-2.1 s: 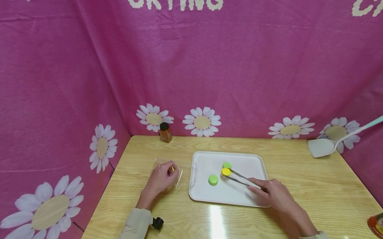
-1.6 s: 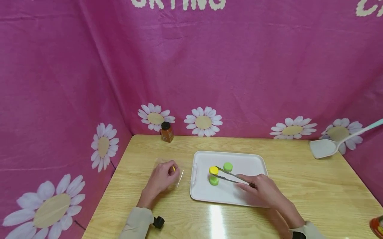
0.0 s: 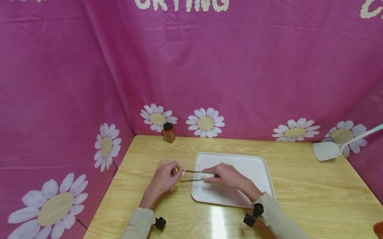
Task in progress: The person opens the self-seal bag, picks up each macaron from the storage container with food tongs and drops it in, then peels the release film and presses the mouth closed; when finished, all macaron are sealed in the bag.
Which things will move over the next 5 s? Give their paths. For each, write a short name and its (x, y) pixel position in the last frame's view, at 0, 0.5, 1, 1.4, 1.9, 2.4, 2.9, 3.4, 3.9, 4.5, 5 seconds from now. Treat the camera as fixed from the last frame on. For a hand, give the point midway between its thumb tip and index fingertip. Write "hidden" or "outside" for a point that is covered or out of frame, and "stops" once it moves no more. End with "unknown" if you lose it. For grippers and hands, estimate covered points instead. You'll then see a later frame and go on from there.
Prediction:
metal food tongs: (199, 176) (230, 169) (246, 173) stops
right hand: (205, 175) (232, 170) (249, 173) stops

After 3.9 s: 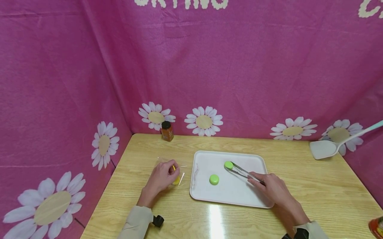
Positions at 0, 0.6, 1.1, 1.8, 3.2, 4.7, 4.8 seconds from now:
metal food tongs: (245, 173) (245, 173) (245, 172) (236, 170) (200, 174) stops
green macaron: (229, 165) (229, 165) (229, 164) (219, 161) (184, 170) stops
right hand: (249, 174) (249, 174) (249, 173) (240, 170) (205, 174) stops

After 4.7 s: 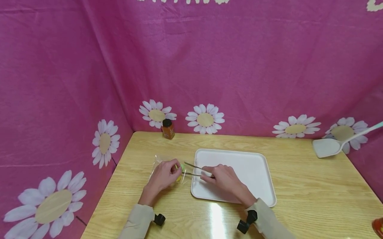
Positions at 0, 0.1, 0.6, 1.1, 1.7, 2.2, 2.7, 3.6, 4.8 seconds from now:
metal food tongs: (199, 172) (200, 172) (199, 181) (206, 184) (227, 182) (232, 182) (233, 182) (232, 183) (196, 175)
green macaron: (215, 177) (215, 177) (215, 177) (215, 177) (215, 177) (215, 177) (216, 177) (215, 177) (180, 174)
right hand: (203, 172) (204, 172) (207, 179) (213, 185) (231, 182) (236, 182) (237, 181) (237, 182) (200, 175)

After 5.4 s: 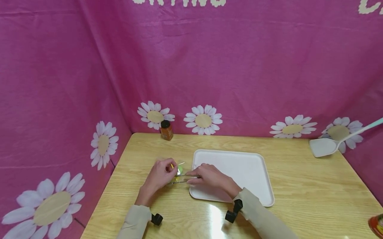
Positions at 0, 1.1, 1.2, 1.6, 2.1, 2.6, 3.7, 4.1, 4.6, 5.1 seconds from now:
metal food tongs: (184, 178) (203, 179) (208, 179) (245, 177) (293, 174) (295, 177) (295, 184) stops
left hand: (180, 166) (180, 167) (180, 167) (178, 166) (181, 168) (181, 168) (180, 168) (181, 167) (181, 165) (192, 156)
right hand: (189, 177) (209, 178) (213, 178) (248, 177) (293, 178) (294, 183) (236, 179) (193, 182) (186, 184) (185, 186)

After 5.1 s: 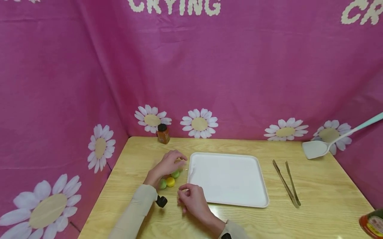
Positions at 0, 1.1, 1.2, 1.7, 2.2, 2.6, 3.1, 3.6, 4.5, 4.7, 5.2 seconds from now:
clear self-seal bag: (171, 179) (199, 220) (207, 220) (212, 214) (212, 214) (213, 211) (217, 200) (217, 196) (215, 198) stops
yellow macaron: (171, 181) (203, 227) (213, 223) (216, 210) (216, 210) (216, 204) (221, 207) (221, 203) stops
green macaron: (175, 174) (194, 219) (203, 218) (207, 208) (206, 208) (206, 203) (213, 200) (214, 196) stops
green macaron: (162, 184) (204, 238) (216, 235) (222, 219) (221, 218) (222, 211) (230, 209) (230, 205) hidden hidden (228, 206)
left hand: (189, 159) (193, 191) (196, 192) (197, 185) (196, 185) (194, 183) (200, 173) (202, 172) stops
right hand: (181, 189) (223, 213) (230, 207) (228, 184) (220, 186) (228, 183) (238, 178) (239, 174) (211, 166) (204, 168) (203, 170)

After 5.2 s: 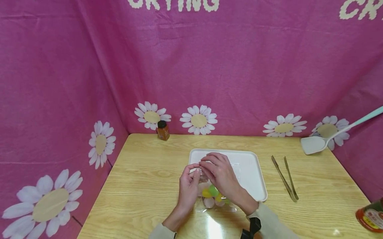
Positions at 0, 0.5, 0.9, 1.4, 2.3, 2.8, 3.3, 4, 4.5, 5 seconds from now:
thin clear release film strip: hidden hidden hidden hidden hidden (211, 166) (211, 167) (215, 163) (219, 161) (223, 159)
right hand: (202, 165) (204, 163) (204, 164) (206, 162) (208, 162) (211, 160) (213, 160) (219, 158) (225, 155) (232, 154)

